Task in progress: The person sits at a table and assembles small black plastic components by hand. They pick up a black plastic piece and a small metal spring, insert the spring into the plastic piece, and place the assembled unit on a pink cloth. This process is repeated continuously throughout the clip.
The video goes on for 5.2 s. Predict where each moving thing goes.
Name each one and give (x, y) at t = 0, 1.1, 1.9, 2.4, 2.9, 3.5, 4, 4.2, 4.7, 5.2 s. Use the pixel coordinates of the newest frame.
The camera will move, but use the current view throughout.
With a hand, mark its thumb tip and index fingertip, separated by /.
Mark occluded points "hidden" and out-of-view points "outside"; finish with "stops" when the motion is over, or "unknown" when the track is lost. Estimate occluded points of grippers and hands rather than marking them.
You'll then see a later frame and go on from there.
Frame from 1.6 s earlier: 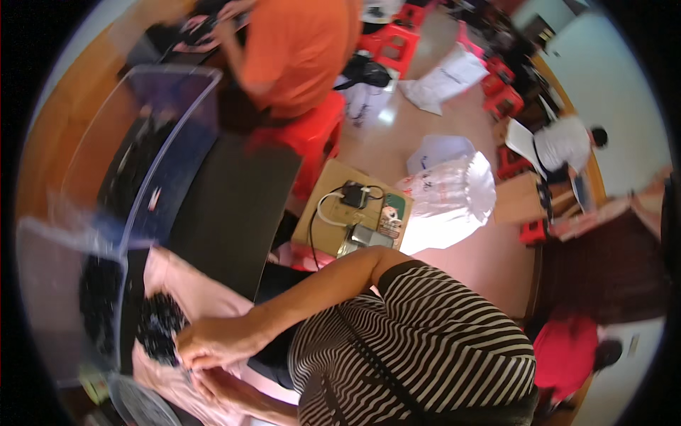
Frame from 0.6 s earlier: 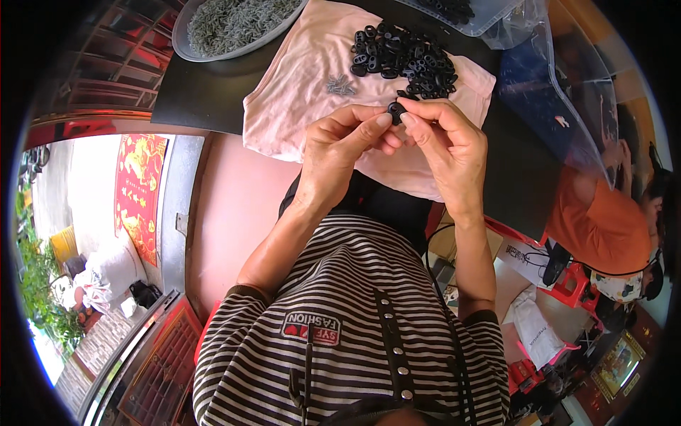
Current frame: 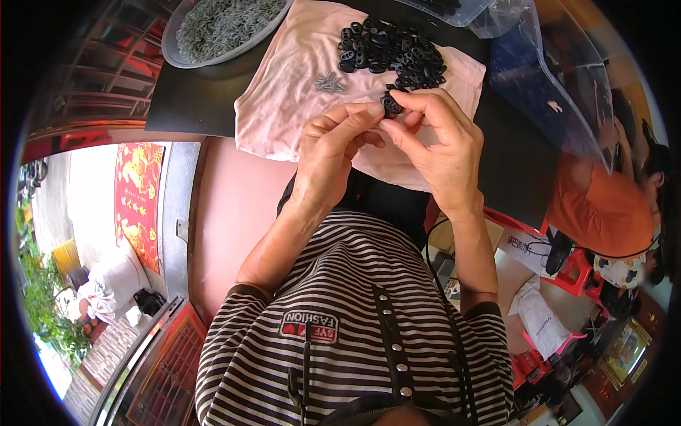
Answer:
black plastic cord lock: (390, 104) (402, 119) (427, 104) hidden hidden hidden hidden hidden hidden hidden
small black plastic plunger: hidden hidden hidden hidden hidden (394, 98) (389, 105) (380, 108) (358, 124) (357, 126)
left hand: (370, 109)/(383, 113) (387, 133)/(390, 104) (399, 125)/(400, 104) (384, 98)/(389, 82) (391, 100)/(390, 88) (396, 108)/(386, 100) (386, 116)/(382, 107) (372, 114)/(374, 108) (356, 126)/(355, 119) (355, 127)/(356, 121)
right hand: (391, 123)/(399, 97) (407, 133)/(414, 111) (435, 114)/(444, 98) (585, 87)/(597, 84) (553, 97)/(560, 82) (405, 100)/(404, 94) (401, 106)/(397, 102) (394, 110)/(389, 108) (355, 86)/(355, 79) (361, 84)/(356, 77)

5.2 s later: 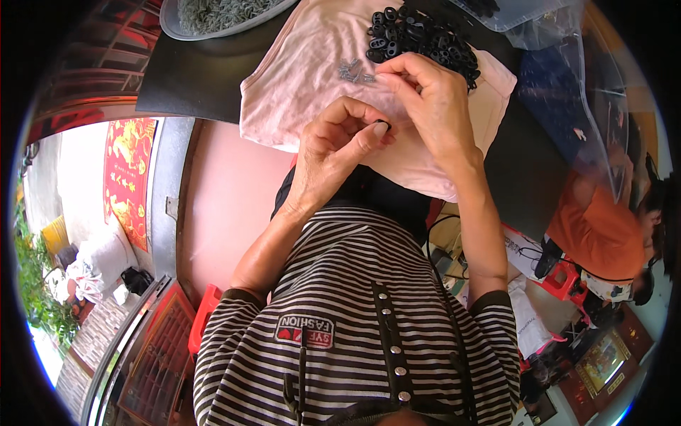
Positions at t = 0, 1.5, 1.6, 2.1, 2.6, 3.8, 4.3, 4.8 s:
small black plastic plunger: (383, 126) (388, 132) (393, 135) (407, 126) (402, 116) (394, 117) stops
small metal spring: (371, 76) (396, 134) (400, 135) (416, 128) (411, 116) (403, 117) stops
black oval plastic housing: hidden hidden hidden (408, 62) (422, 78) (418, 120) (426, 118) (420, 118)
left hand: (381, 127)/(381, 120) (382, 133)/(390, 129) (385, 134)/(395, 132) (403, 126)/(411, 123) (395, 116)/(405, 113) (391, 122)/(394, 111) (388, 123)/(394, 115) (391, 126)/(391, 117)
right hand: (390, 78)/(386, 70) (409, 137)/(405, 132) (412, 141)/(408, 130) (424, 77)/(424, 68) (431, 85)/(423, 76) (424, 128)/(425, 98) (441, 125)/(432, 107) (433, 125)/(425, 107)

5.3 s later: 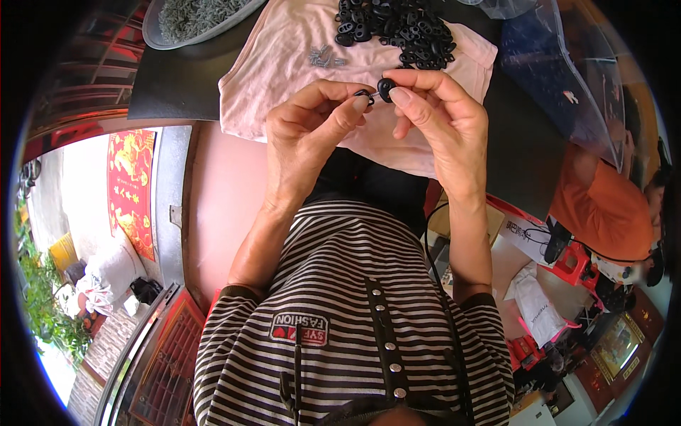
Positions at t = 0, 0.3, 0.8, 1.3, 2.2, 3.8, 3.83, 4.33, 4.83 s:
small black plastic plunger: (365, 97) (363, 95) (368, 92) (368, 90) (381, 90) hidden hidden hidden hidden
small black plastic plunger: hidden hidden hidden hidden hidden hidden hidden (385, 78) (402, 78)
left hand: (362, 103)/(363, 93) (364, 105)/(361, 92) (363, 98)/(365, 89) (362, 98)/(370, 89) (368, 98)/(374, 82) (380, 81)/(384, 69) (384, 83)/(387, 70) (391, 87)/(390, 71) (393, 75)/(395, 69)
right hand: (402, 95)/(393, 79) (400, 95)/(394, 80) (395, 94)/(391, 77) (391, 97)/(385, 81) (388, 109)/(395, 77) (602, 73)/(602, 61) (602, 73)/(602, 61) (602, 71)/(598, 57) (601, 70)/(596, 55)

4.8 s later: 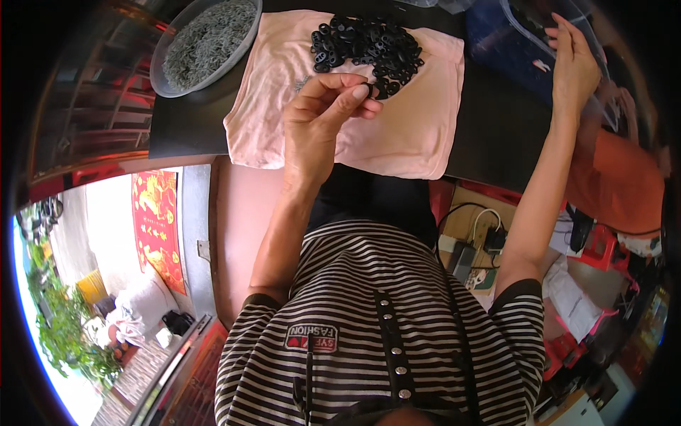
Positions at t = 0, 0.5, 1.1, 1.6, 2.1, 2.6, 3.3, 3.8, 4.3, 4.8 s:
small black plastic plunger: (371, 92) (367, 116) (357, 146) (343, 132) (317, 118) (323, 110) (304, 106) (311, 106) (317, 106) (324, 107)
left hand: (362, 91)/(364, 85) (355, 121)/(362, 108) (349, 150)/(357, 134) (344, 141)/(343, 126) (316, 123)/(320, 115) (316, 116)/(326, 110) (309, 112)/(307, 99) (318, 105)/(316, 99) (310, 111)/(308, 90) (313, 113)/(311, 91)
right hand: (563, 28)/(555, 16) (565, 29)/(561, 17) (332, 82)/(330, 76) (334, 84)/(335, 82) (340, 86)/(333, 82) (346, 90)/(339, 85) (324, 82)/(327, 85) (332, 91)/(334, 88) (339, 92)/(339, 92) (335, 95)/(331, 94)

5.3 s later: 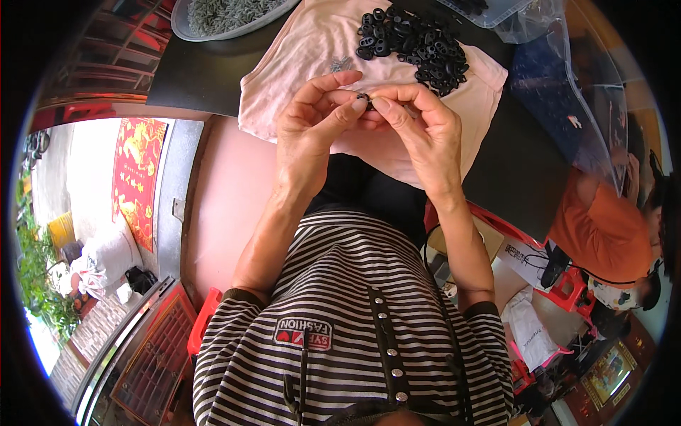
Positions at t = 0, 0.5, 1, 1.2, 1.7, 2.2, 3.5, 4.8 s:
small black plastic plunger: (364, 101) (371, 110) (364, 114) (374, 126) (405, 166) (405, 159) (419, 124) (425, 120)
small metal spring: (370, 99) (381, 111) (374, 115) (384, 127) (415, 169) (416, 162) hidden hidden
black oval plastic housing: hidden (365, 51) (402, 79) (434, 114) (429, 119) (433, 126) (431, 128) (429, 119)
left hand: (359, 102)/(356, 78) (365, 114)/(370, 99) (361, 117)/(364, 109) (369, 128)/(371, 120) (401, 167)/(405, 156) (400, 160)/(403, 151) (411, 131)/(416, 117) (408, 117)/(420, 119)
right hand: (387, 98)/(378, 97) (373, 58)/(373, 49) (408, 88)/(410, 78) (438, 120)/(442, 113) (442, 127)/(443, 120) (440, 138)/(442, 127) (443, 137)/(439, 117) (433, 132)/(443, 113)

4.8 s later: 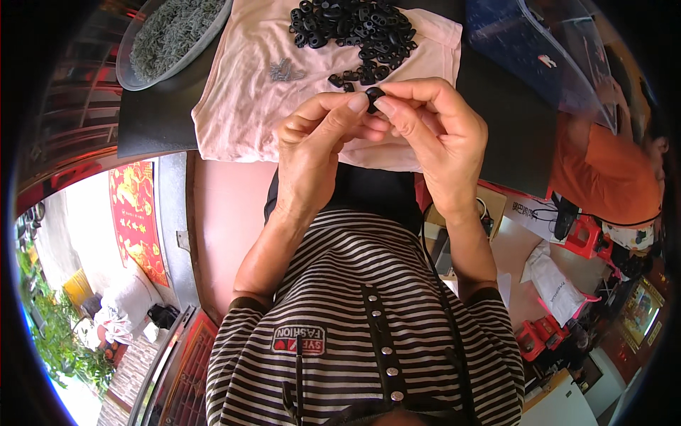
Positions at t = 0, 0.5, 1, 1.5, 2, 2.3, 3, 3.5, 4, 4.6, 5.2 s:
small black plastic plunger: (370, 101) (379, 107) (377, 117) (398, 100) hidden hidden hidden hidden hidden hidden hidden
black oval plastic housing: (375, 99) (383, 105) (381, 116) (402, 101) hidden hidden hidden hidden hidden hidden hidden
small black plastic plunger: (335, 80) (335, 80) (335, 80) (335, 80) (332, 81) (336, 87) (338, 157) (317, 123) (345, 113) (355, 112) (354, 98)
small metal spring: hidden hidden hidden hidden hidden hidden hidden hidden (352, 110) (361, 111) (360, 96)
left hand: (351, 103)/(367, 101) (360, 110)/(371, 99) (365, 129)/(365, 109) (365, 124)/(365, 108) (331, 93)/(328, 77) (336, 95)/(331, 81) (340, 165)/(337, 152) (311, 133)/(316, 122) (333, 119)/(343, 109) (346, 119)/(356, 113) (350, 103)/(354, 98)
right hand: (381, 111)/(388, 88) (382, 125)/(393, 92) (385, 132)/(389, 104) (417, 109)/(419, 86) (579, 37)/(583, 32) (590, 41)/(596, 35) (312, 87)/(309, 80) (344, 91)/(338, 77) (367, 108)/(357, 96) (373, 115)/(367, 106) (373, 102)/(366, 92)

